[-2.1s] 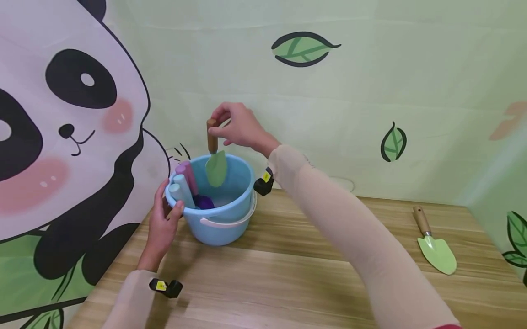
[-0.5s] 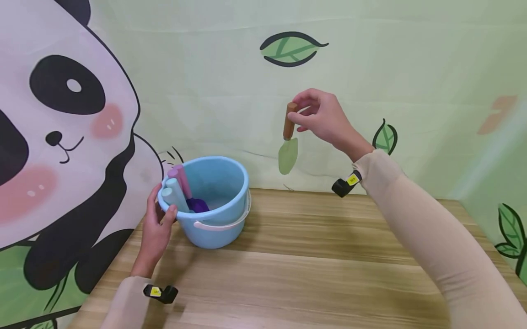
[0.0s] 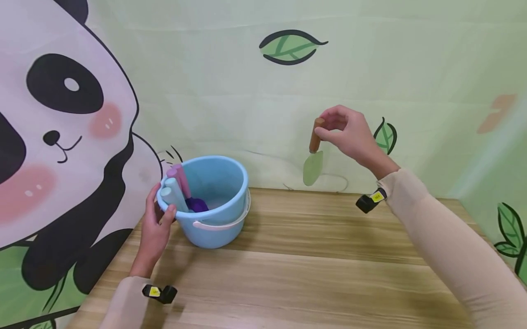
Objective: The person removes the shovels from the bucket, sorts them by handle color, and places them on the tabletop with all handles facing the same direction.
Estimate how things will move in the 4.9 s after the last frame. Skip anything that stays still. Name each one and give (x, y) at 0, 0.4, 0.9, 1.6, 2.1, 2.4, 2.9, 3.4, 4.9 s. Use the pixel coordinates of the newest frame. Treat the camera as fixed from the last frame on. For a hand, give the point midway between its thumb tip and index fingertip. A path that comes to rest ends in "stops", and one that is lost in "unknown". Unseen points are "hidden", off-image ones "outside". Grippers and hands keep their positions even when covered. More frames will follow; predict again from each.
green trowel with wooden handle: (314, 154) (335, 163) (358, 175) (387, 198) (399, 217) (402, 223) (404, 226) (403, 227) (398, 233)
right hand: (310, 129) (330, 136) (352, 147) (375, 166) (384, 181) (384, 188) (385, 190) (384, 193) (378, 200)

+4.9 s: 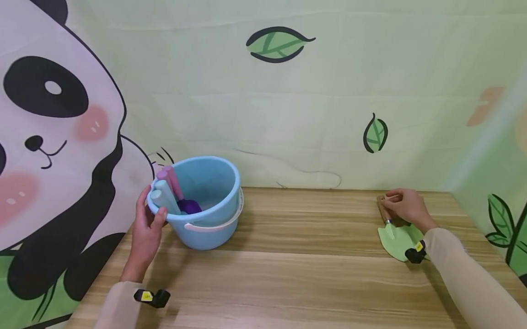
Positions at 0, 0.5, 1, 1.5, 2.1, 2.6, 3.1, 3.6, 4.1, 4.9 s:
right hand: (371, 196) (371, 196) (372, 195) (370, 190) (362, 182) (348, 173) (330, 163) (310, 157) (289, 154) (259, 151)

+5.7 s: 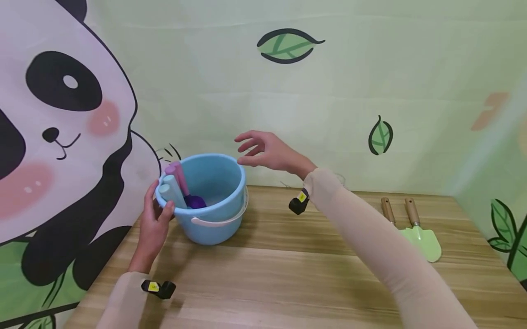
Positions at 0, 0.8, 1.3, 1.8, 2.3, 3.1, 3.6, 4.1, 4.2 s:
right hand: (237, 152) (208, 162) (187, 170) (174, 179) (169, 187) (167, 191) (170, 188) stops

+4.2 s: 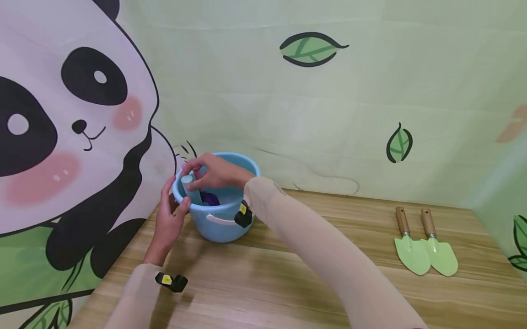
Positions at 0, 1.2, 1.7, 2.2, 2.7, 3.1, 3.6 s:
light blue trowel: (194, 196) (192, 196) (193, 192) (194, 183) (206, 168) (230, 150) (278, 141)
right hand: (188, 183) (186, 179) (187, 169) (189, 153) (206, 136) (232, 119) (278, 109)

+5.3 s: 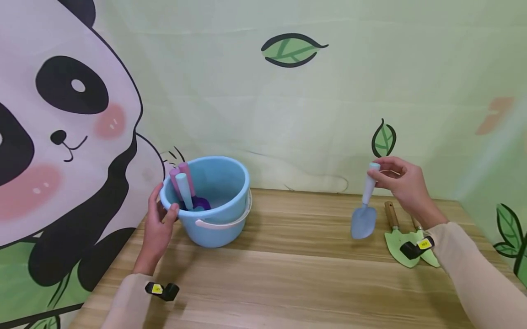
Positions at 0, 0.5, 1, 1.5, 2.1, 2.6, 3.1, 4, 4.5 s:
light blue trowel: (366, 203) (369, 215) (368, 224) (370, 229) (368, 234) (367, 233) (366, 233) (362, 232) (362, 232)
right hand: (359, 167) (359, 176) (354, 185) (354, 190) (349, 198) (348, 197) (346, 198) (342, 197) (342, 198)

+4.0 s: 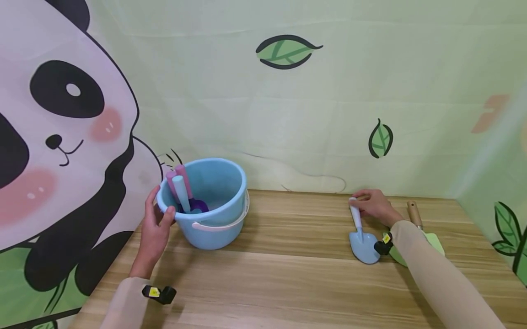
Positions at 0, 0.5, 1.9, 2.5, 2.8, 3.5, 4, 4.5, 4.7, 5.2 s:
right hand: (340, 197) (340, 198) (335, 182) (319, 173) (309, 165) (295, 159) (283, 155) (260, 151) (251, 148) (231, 145)

